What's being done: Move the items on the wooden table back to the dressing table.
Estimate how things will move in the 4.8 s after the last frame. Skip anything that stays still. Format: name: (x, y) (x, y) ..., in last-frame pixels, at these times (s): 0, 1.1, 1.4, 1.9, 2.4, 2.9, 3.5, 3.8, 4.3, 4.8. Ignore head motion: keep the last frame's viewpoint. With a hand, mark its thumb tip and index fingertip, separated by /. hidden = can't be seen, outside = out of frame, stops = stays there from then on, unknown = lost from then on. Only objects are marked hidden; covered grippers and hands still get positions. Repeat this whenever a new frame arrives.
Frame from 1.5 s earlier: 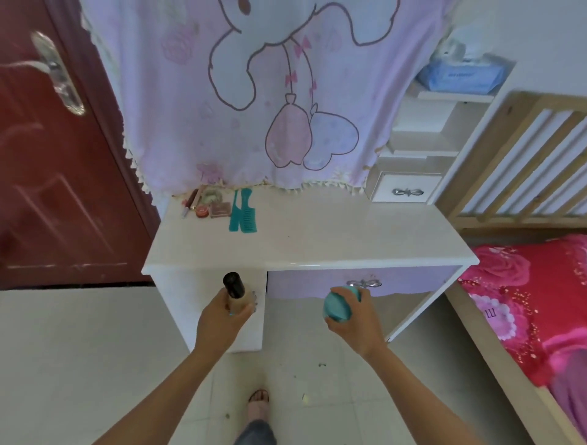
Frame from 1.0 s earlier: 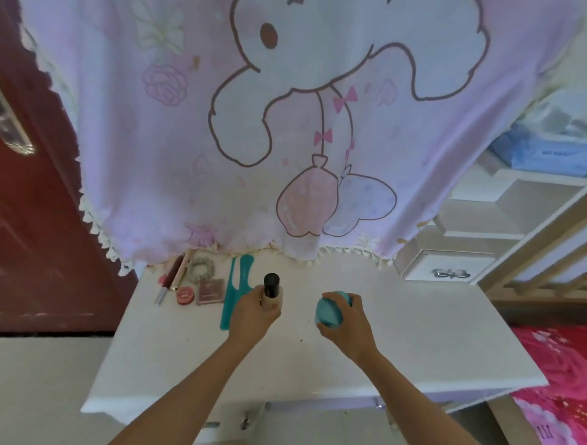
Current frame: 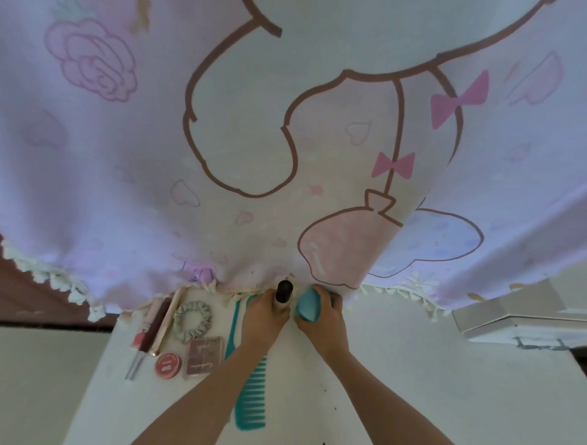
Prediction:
left hand: (287, 296)/(277, 310) (288, 338)/(275, 316) outside/(293, 424) unknown
right hand: (295, 315)/(315, 283) (328, 357)/(348, 316) outside/(398, 406) outside unknown

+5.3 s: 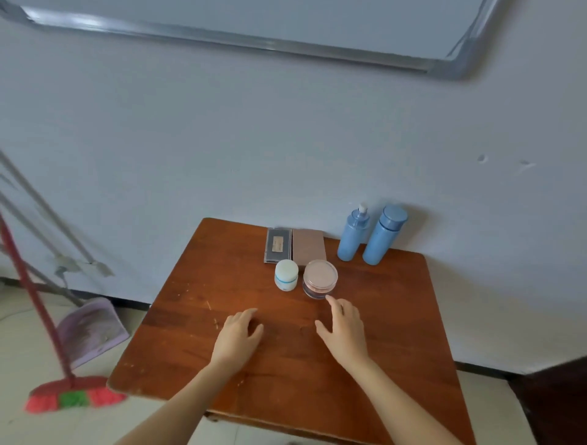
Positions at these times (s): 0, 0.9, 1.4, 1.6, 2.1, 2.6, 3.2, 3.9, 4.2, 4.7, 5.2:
small white jar with blue band: (286, 274) (286, 274) (289, 275) (282, 276) (282, 287) (260, 375) hidden hidden hidden hidden hidden
round pink powder jar: (320, 278) (318, 275) (317, 274) (317, 275) (324, 307) outside hidden hidden hidden hidden hidden
left hand: (261, 319)/(255, 302) (284, 279)/(272, 258) (297, 280)/(287, 255) (292, 280)/(280, 255) (291, 297)/(287, 264) (258, 398)/(287, 349) unknown
right hand: (317, 316)/(329, 291) (301, 287)/(316, 271) (303, 283)/(315, 270) (305, 284)/(314, 269) (307, 313)/(323, 288) outside unknown

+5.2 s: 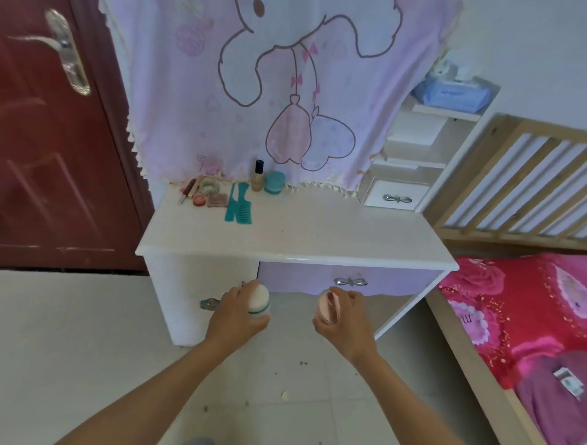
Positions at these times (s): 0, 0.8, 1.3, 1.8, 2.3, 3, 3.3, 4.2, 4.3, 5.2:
small white jar with blue band: (258, 300) (261, 206) (261, 197) (263, 196) (261, 195) (261, 195) (261, 195) hidden hidden hidden
round pink powder jar: (329, 308) (287, 209) (279, 198) (277, 199) (281, 198) (281, 198) (281, 198) hidden hidden hidden
left hand: (266, 311)/(258, 277) (266, 209)/(259, 192) (265, 208)/(259, 191) (267, 220)/(262, 195) (265, 211)/(257, 188) (222, 264)/(203, 248) (128, 307)/(85, 291) unknown
right hand: (314, 317)/(327, 287) (277, 212)/(287, 196) (269, 201)/(278, 188) (265, 201)/(275, 189) (273, 202)/(285, 183) (253, 246)/(255, 220) (180, 287)/(175, 254) unknown

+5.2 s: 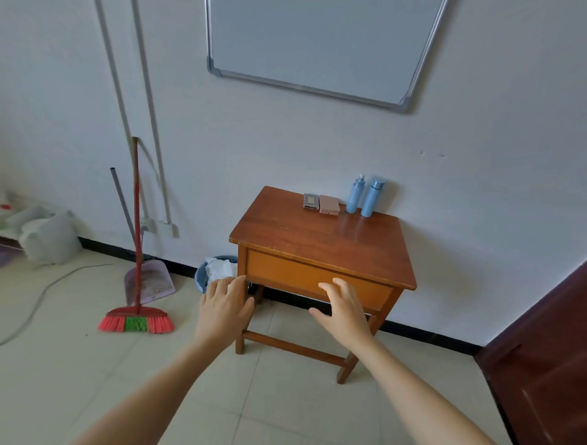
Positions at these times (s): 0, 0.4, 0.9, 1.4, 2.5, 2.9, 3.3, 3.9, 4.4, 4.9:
dark gray makeup palette: (311, 202) (311, 202) (311, 202) (311, 202) (311, 202) (311, 201) (301, 203) (299, 203) (310, 231) (302, 356)
pink rectangular makeup case: (329, 205) (329, 205) (329, 205) (329, 205) (333, 207) (338, 211) (333, 210) (328, 214) (339, 260) outside
left hand: (250, 292)/(243, 271) (256, 231)/(252, 219) (266, 221)/(264, 214) (298, 209)/(293, 204) (311, 207)/(305, 200) (320, 207)/(309, 197) (308, 208)/(298, 198) (299, 209)/(295, 199) (301, 239)/(312, 227) (272, 364)/(309, 353)
right hand: (309, 304)/(319, 279) (305, 245)/(314, 229) (311, 232)/(320, 224) (328, 217)/(334, 213) (323, 212)/(335, 206) (328, 213)/(343, 209) (326, 214)/(338, 207) (317, 217)/(333, 211) (317, 260)/(343, 260) outside

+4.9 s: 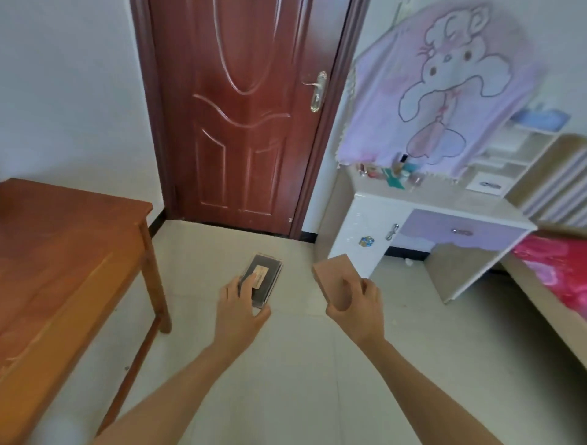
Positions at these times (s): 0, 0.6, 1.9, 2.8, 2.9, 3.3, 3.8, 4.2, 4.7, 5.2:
dark gray makeup palette: (260, 278) (397, 304) (431, 217) (435, 191) (435, 188) (432, 185) (426, 188) (421, 181) stops
pink rectangular makeup case: (338, 279) (493, 349) (480, 235) (458, 196) (458, 192) (453, 187) (446, 184) (448, 185) (434, 178) (435, 179)
left hand: (268, 303)/(252, 277) (402, 332)/(385, 303) (439, 226)/(424, 216) (440, 197)/(432, 193) (441, 194)/(433, 190) (442, 198)/(433, 187) (442, 199)/(431, 190) (436, 187)/(423, 182) (432, 177)/(421, 176) (429, 169)/(428, 172)
right hand: (329, 310)/(343, 280) (479, 367)/(502, 354) (474, 243)/(485, 238) (455, 200)/(462, 197) (454, 196)/(462, 194) (448, 189)/(458, 188) (442, 187)/(449, 185) (444, 188)/(451, 186) (435, 181)/(437, 179) (443, 178)/(446, 175)

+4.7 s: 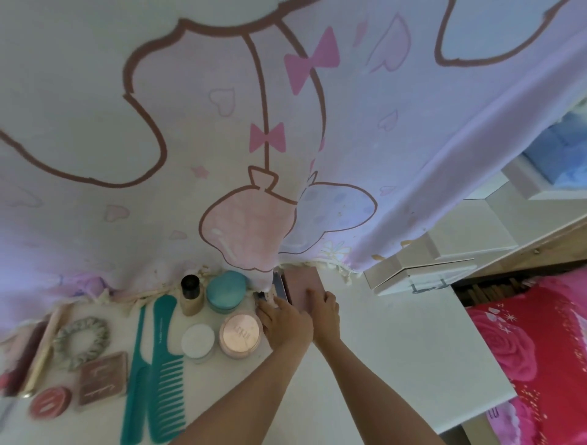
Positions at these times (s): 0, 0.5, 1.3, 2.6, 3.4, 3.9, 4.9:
left hand: (293, 308)/(269, 292) (268, 326)/(269, 327) unknown
right hand: (304, 308)/(312, 288) (315, 334)/(326, 305) outside unknown

